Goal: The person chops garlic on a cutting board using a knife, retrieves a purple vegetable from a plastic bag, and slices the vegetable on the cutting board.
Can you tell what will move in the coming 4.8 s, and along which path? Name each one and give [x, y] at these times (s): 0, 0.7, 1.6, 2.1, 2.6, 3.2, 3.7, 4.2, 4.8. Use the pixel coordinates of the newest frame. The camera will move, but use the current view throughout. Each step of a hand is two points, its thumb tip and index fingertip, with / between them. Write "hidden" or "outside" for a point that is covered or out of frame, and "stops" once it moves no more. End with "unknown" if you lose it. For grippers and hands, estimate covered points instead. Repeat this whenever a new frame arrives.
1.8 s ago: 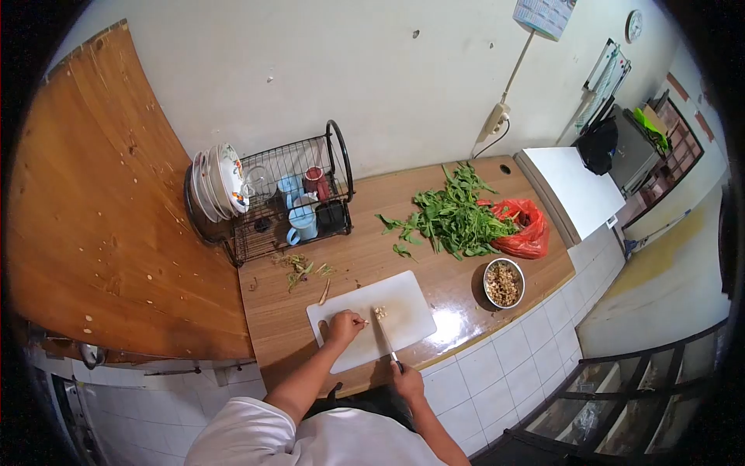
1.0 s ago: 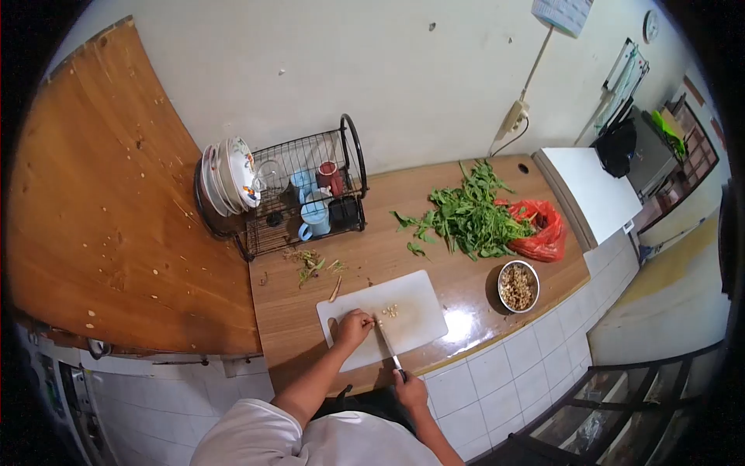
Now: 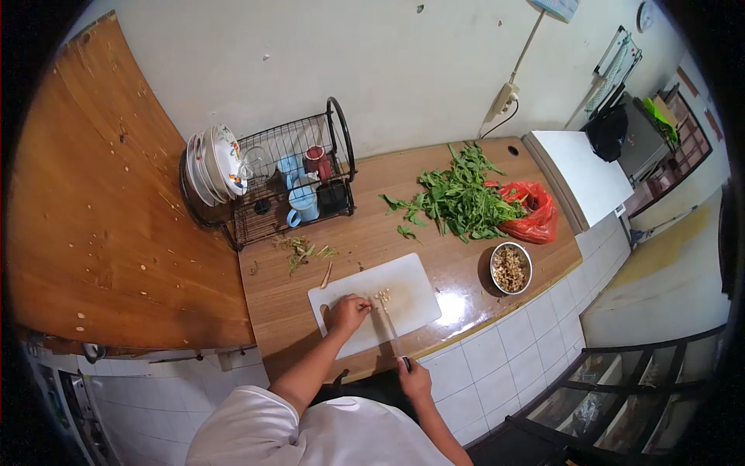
kitchen knife with black handle: [393, 336] [396, 339] [409, 330] [419, 332] [414, 325] [399, 335] [398, 332] [394, 334] [394, 338]
long pinkish root stalk: [327, 275] [327, 275] [327, 275] [326, 281] [345, 277] [375, 307] stops
left hand: [368, 309]/[367, 306] [379, 316]/[379, 307] [397, 311]/[368, 275] [370, 275]/[360, 268] [350, 279]/[348, 275] [380, 310]/[379, 307] stops
right hand: [399, 358]/[405, 361] [402, 364]/[408, 367] [410, 351]/[421, 352] [428, 357]/[437, 360] [423, 351]/[433, 351] [409, 352]/[414, 355] [406, 352]/[412, 358] [402, 354]/[408, 359] [403, 358]/[406, 363]

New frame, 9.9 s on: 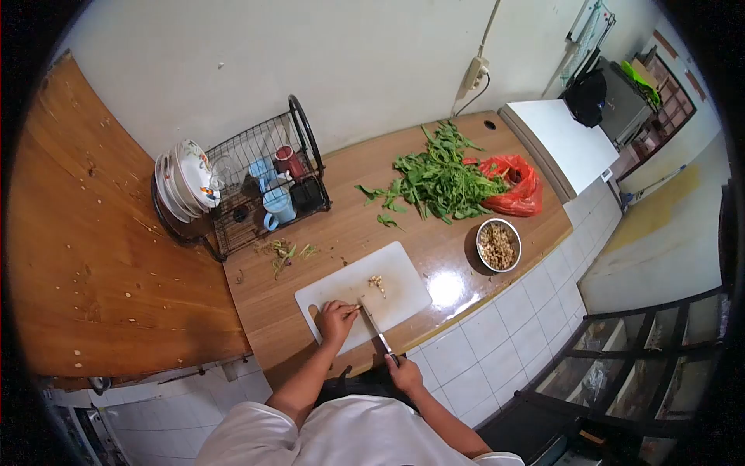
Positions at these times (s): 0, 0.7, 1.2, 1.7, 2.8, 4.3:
right hand: [386, 353]/[391, 360] [379, 345]/[387, 351] [383, 354]/[390, 361] [378, 346]/[386, 353] [380, 349]/[386, 353] [375, 343]/[385, 349]

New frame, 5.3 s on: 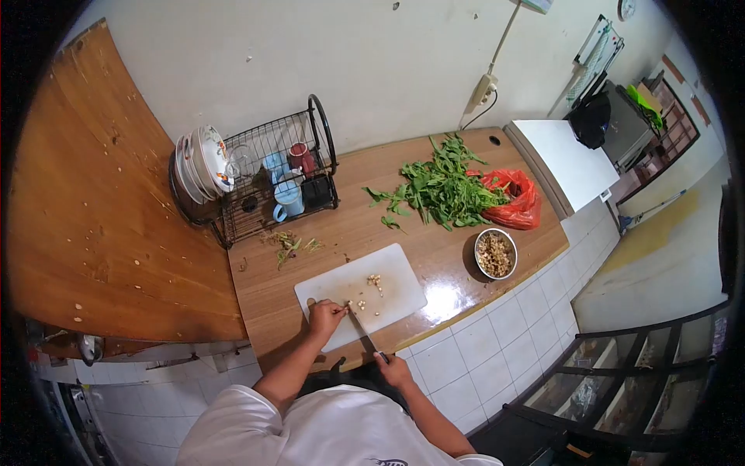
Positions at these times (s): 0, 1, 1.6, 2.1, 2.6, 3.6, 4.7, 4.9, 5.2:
kitchen knife with black handle: [364, 334] [365, 341] [366, 340] [359, 333] [379, 343] [364, 338] [369, 335] [371, 329] [370, 325]
right hand: [375, 353]/[380, 361] [375, 359]/[382, 365] [376, 358]/[383, 366] [370, 347]/[375, 351] [390, 365]/[394, 373] [373, 352]/[376, 358] [379, 356]/[387, 364] [382, 352]/[389, 359] [379, 343]/[389, 352]

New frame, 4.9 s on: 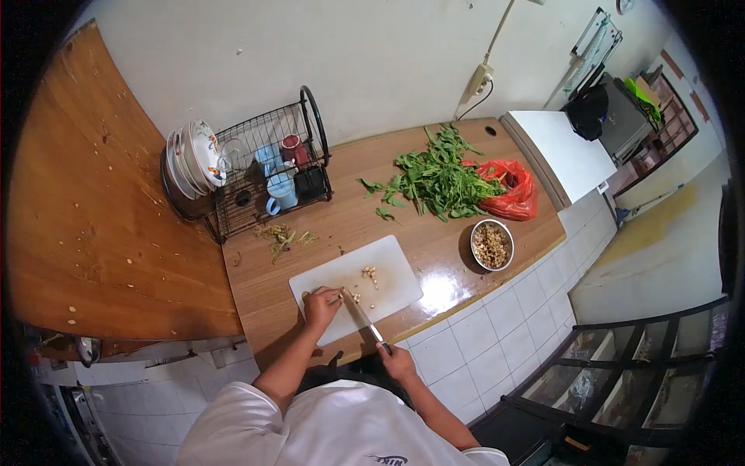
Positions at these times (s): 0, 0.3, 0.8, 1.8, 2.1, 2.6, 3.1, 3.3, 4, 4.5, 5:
kitchen knife with black handle: [367, 323] [365, 318] [364, 316] [362, 325] [381, 300] [393, 314] [409, 307] [423, 310] [429, 288] [426, 280] [427, 276]
left hand: [341, 301]/[339, 295] [340, 301]/[338, 294] [340, 301]/[341, 293] [328, 293]/[331, 287] [319, 306]/[320, 301] [376, 291]/[356, 257] [361, 272]/[352, 265] [344, 264]/[337, 254] [292, 247]/[287, 227] [295, 247]/[289, 235] [353, 271]/[345, 257]
right hand: [378, 345]/[386, 353] [375, 337]/[385, 345] [371, 331]/[379, 341] [375, 342]/[382, 346] [393, 318]/[397, 325] [398, 335]/[407, 338] [417, 332]/[424, 337] [430, 335]/[433, 342] [438, 312]/[441, 318] [435, 302]/[435, 307] [436, 298]/[436, 305]

